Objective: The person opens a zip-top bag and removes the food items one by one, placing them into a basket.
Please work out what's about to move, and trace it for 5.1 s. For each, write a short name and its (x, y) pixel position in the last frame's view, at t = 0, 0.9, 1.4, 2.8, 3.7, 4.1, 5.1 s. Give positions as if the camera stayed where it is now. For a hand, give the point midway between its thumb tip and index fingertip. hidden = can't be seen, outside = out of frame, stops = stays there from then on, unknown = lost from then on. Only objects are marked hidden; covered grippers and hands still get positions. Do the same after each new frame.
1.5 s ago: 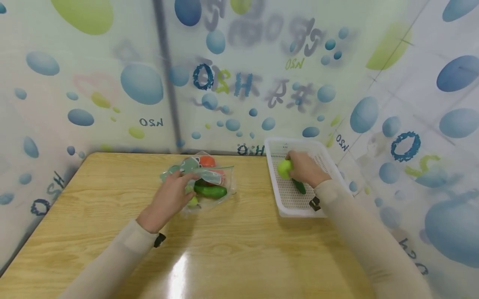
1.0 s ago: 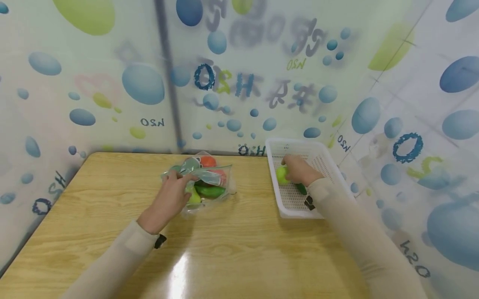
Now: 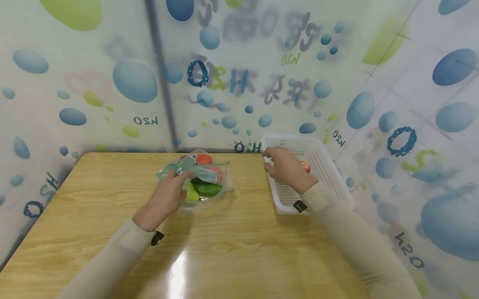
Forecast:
right hand: (259, 159) (201, 185) (198, 195) (187, 192) (193, 196) (193, 195) (192, 192)

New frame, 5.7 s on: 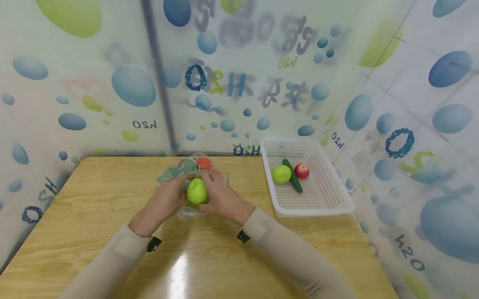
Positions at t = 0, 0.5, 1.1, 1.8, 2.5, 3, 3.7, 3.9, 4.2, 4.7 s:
clear zip-top bag with green print: (194, 177) (192, 176) (194, 181) (199, 184) stops
green pear: (197, 191) (200, 187) (212, 180) (251, 164) (281, 173) (285, 182) (291, 199) stops
left hand: (184, 184) (186, 184) (188, 184) (189, 185) (190, 185) (190, 185) (192, 186) (193, 187) stops
right hand: (192, 191) (196, 187) (206, 181) (246, 164) (281, 176) (283, 185) (273, 174) (254, 177) (214, 189) (211, 192)

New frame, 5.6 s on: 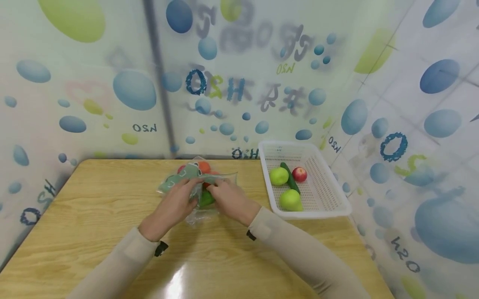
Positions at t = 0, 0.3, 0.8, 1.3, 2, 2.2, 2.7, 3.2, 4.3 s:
long green pepper: (208, 198) (211, 196) (220, 190) (243, 177) (298, 171) (304, 178) (304, 179) (305, 185) (307, 187)
left hand: (196, 189) (196, 190) (196, 190) (196, 188) (191, 189) (191, 189) (190, 189) (190, 189) (186, 182)
right hand: (206, 195) (212, 192) (227, 187) (248, 177) (305, 180) (310, 183) (309, 183) (305, 185) (241, 174)

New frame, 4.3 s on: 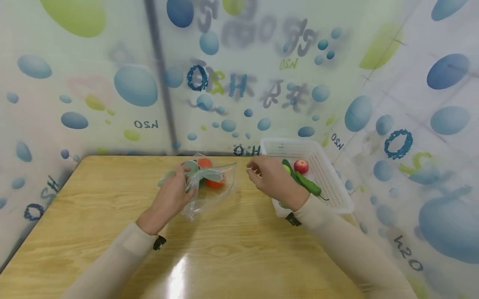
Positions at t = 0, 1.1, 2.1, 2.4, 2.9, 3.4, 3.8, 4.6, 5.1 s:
orange-red tomato: (214, 179) (213, 180) (210, 193) (211, 198) (210, 209) (212, 202) (211, 196) (215, 187) (226, 176)
left hand: (188, 179) (194, 180) (195, 183) (196, 177) (194, 186) (195, 186) (193, 187) (188, 187) (185, 187)
right hand: (243, 171) (204, 186) (203, 190) (206, 197) (205, 208) (204, 203) (202, 198) (206, 189) (218, 178)

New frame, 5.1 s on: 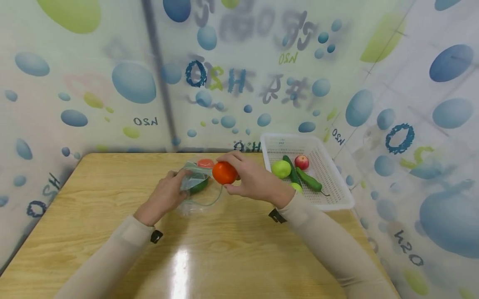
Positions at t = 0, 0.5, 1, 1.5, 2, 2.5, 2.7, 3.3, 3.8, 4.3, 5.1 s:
orange-red tomato: (225, 172) (248, 163) (274, 163) (280, 172) (278, 176) (281, 181) (282, 186) stops
right hand: (217, 174) (240, 165) (268, 163) (275, 173) (273, 177) (273, 175) (273, 174) (262, 164) (223, 169) (188, 188) (196, 187)

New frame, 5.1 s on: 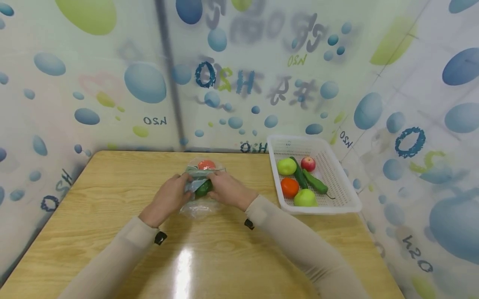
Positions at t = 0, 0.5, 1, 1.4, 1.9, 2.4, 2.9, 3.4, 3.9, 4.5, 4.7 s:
dark green avocado: (203, 188) (204, 187) (205, 189) (205, 189) (206, 188) (209, 187) (213, 182) (221, 175) (236, 164) (262, 151) (270, 148)
right hand: (203, 186) (200, 186) (200, 188) (201, 188) (201, 188) (203, 187) (205, 182) (213, 175) (227, 163) (254, 150) (262, 147)

